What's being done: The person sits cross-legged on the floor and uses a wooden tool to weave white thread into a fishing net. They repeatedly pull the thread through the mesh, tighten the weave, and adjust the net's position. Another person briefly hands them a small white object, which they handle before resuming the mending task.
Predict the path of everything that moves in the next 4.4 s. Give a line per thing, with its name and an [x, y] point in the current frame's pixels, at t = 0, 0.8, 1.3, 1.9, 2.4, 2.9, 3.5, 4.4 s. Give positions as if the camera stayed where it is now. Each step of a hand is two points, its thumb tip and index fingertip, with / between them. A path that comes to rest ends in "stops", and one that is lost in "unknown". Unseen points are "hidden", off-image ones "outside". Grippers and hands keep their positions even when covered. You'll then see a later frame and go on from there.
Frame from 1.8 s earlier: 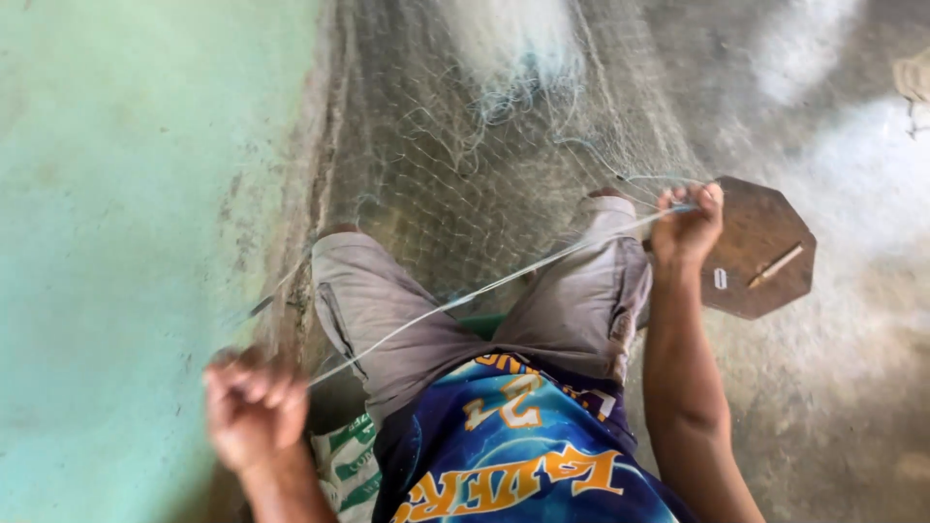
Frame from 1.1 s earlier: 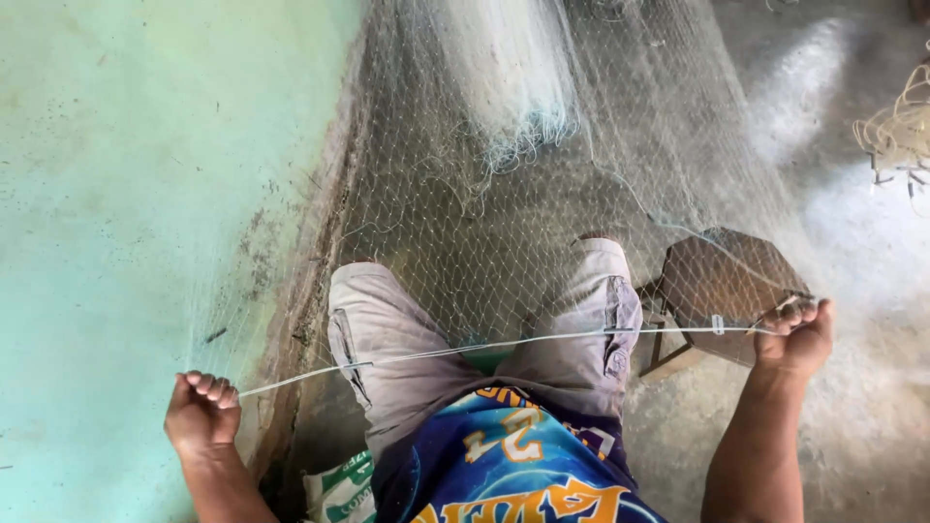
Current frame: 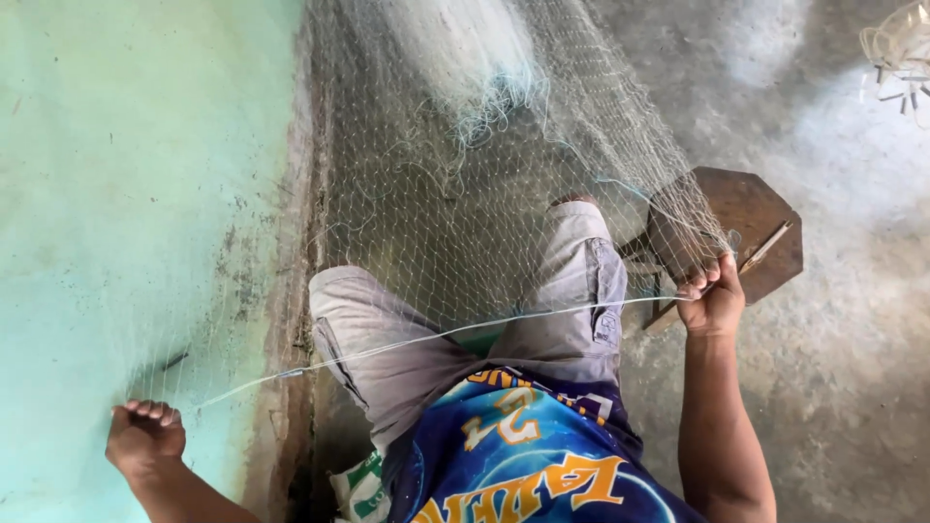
white fishing net: [465, 182] [451, 181] [471, 149] [474, 111] [471, 146] [455, 166] [469, 170] [463, 158]
small razor blade: [734, 241] [734, 241] [734, 241] [734, 241] [734, 241] [734, 241] [734, 241] [696, 268]
left hand: [117, 412]/[131, 407] [158, 393]/[173, 387] [437, 301]/[463, 314] [515, 258]/[573, 303] [378, 233]/[404, 224] [399, 285]/[402, 279] [433, 275]/[432, 259] [421, 275]/[423, 264]
right hand: [724, 255]/[723, 256] [683, 262]/[669, 255] [671, 281]/[660, 284] [710, 279]/[656, 260] [637, 271]/[627, 267] [611, 267]/[602, 267] [593, 270]/[585, 269] [676, 291]/[702, 270]

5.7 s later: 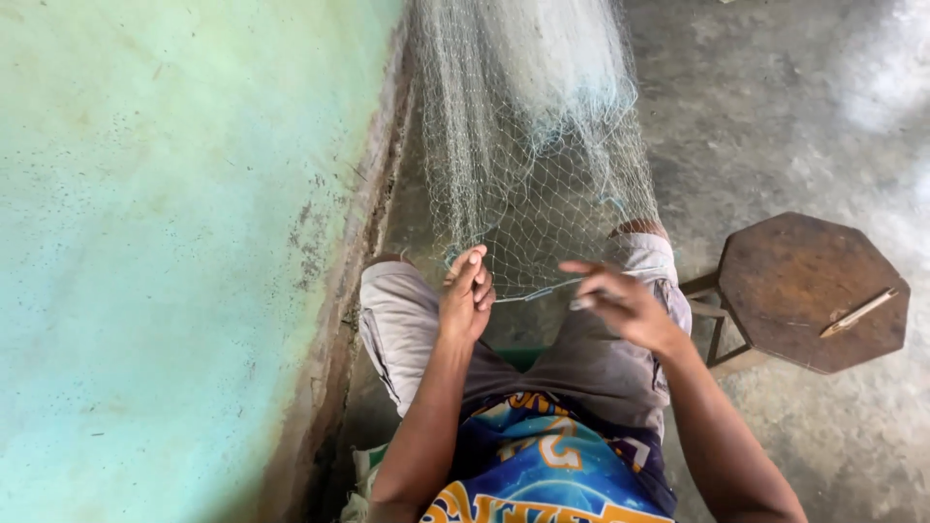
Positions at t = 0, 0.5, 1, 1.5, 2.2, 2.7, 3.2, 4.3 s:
white fishing net: [530, 145] [523, 155] [517, 158] [511, 152] [505, 152] [504, 155] [503, 156] [510, 162]
small razor blade: [581, 302] [563, 327] [559, 299] [517, 233] [503, 238] [492, 242] [487, 235] [514, 254]
left hand: [475, 255]/[481, 245] [468, 244]/[470, 246] [476, 251]/[467, 257] [486, 253]/[465, 264] [500, 248]/[475, 264] [500, 250]/[474, 265] [499, 250]/[474, 264] [490, 258]/[466, 266]
right hand: [587, 301]/[583, 297] [572, 322]/[570, 324] [566, 297]/[565, 292] [530, 242]/[532, 225] [510, 243]/[512, 239] [512, 237]/[511, 240] [509, 233]/[507, 241] [534, 258]/[529, 261]

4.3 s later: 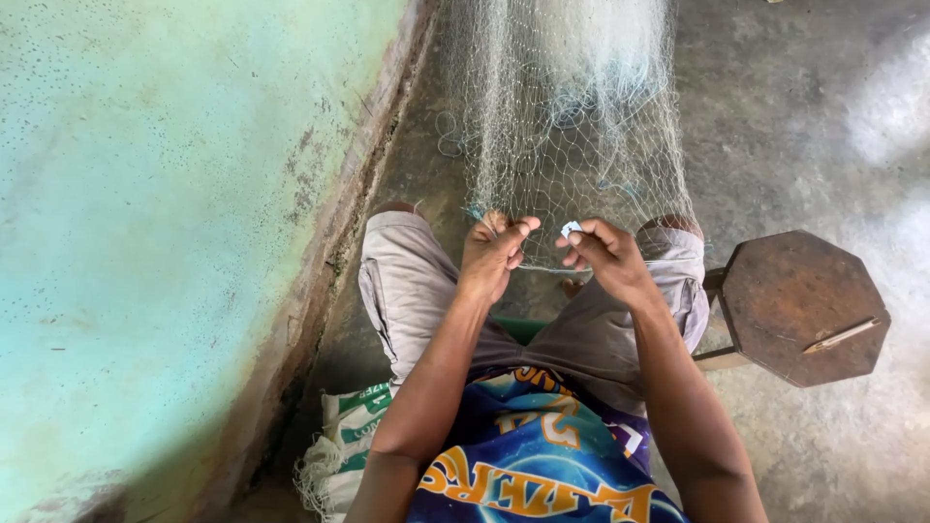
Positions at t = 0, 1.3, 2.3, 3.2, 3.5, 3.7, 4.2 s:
white fishing net: [573, 128] [558, 115] stops
small razor blade: [570, 230] [541, 205] [539, 211] stops
left hand: [528, 228]/[501, 232] [532, 222]/[510, 227] [539, 224]/[517, 230] stops
right hand: [574, 236]/[566, 238] [548, 215]/[547, 210] stops

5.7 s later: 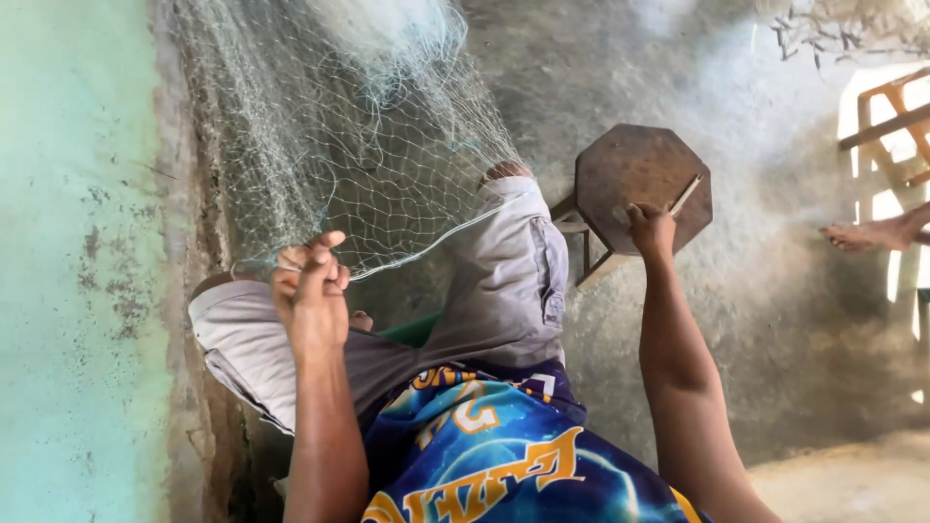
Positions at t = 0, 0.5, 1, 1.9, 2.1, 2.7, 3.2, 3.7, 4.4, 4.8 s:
white fishing net: [349, 123] [351, 117] [295, 83] [151, 20] [165, 31] [220, 85] [206, 79] [208, 93] [224, 88] [221, 97]
wooden netting needle: [680, 199] [683, 196] [586, 201] [283, 216] [292, 220] [287, 260] [294, 262] [295, 268] [212, 232] [197, 202]
left hand: [331, 254]/[320, 266] [328, 268]/[308, 272] [282, 262]/[270, 277] [162, 246]/[135, 272] [156, 255]/[150, 259] [250, 276]/[252, 267] [260, 273]/[262, 286] [261, 272]/[265, 288] [270, 264]/[269, 277] [257, 280]/[268, 287]
right hand: [629, 203]/[630, 204] [669, 217]/[665, 205] [702, 211]/[696, 208] [288, 223]/[285, 212] [299, 229]/[297, 219] [297, 260]/[289, 255] [305, 259]/[298, 252] [306, 265]/[300, 258] [212, 223]/[201, 215] [208, 180]/[197, 172]

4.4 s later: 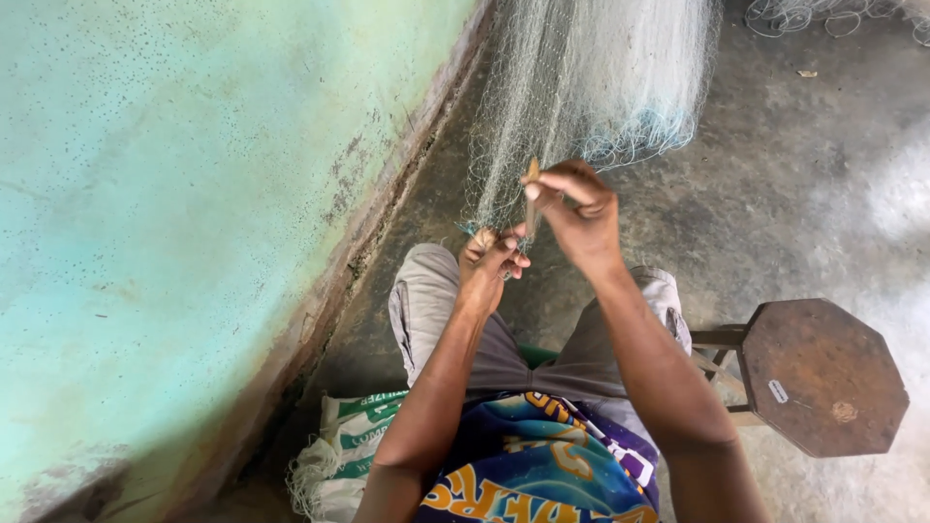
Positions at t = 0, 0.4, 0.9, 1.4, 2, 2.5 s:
white fishing net: [584, 105] [572, 109] [569, 110] [571, 109] [561, 100] [553, 106]
wooden netting needle: [532, 199] [564, 178] [557, 222] [558, 219] [555, 213] [560, 225]
left hand: [512, 240]/[504, 249] [491, 245]/[492, 255] [470, 237]/[489, 247] [478, 236]/[489, 244] [495, 241]/[489, 232] [483, 246]/[469, 247]
right hand: [523, 191]/[524, 183] [573, 166]/[566, 156] [541, 239]/[529, 236] [535, 244]/[524, 248] [523, 230]/[521, 221] [528, 239]/[528, 234]

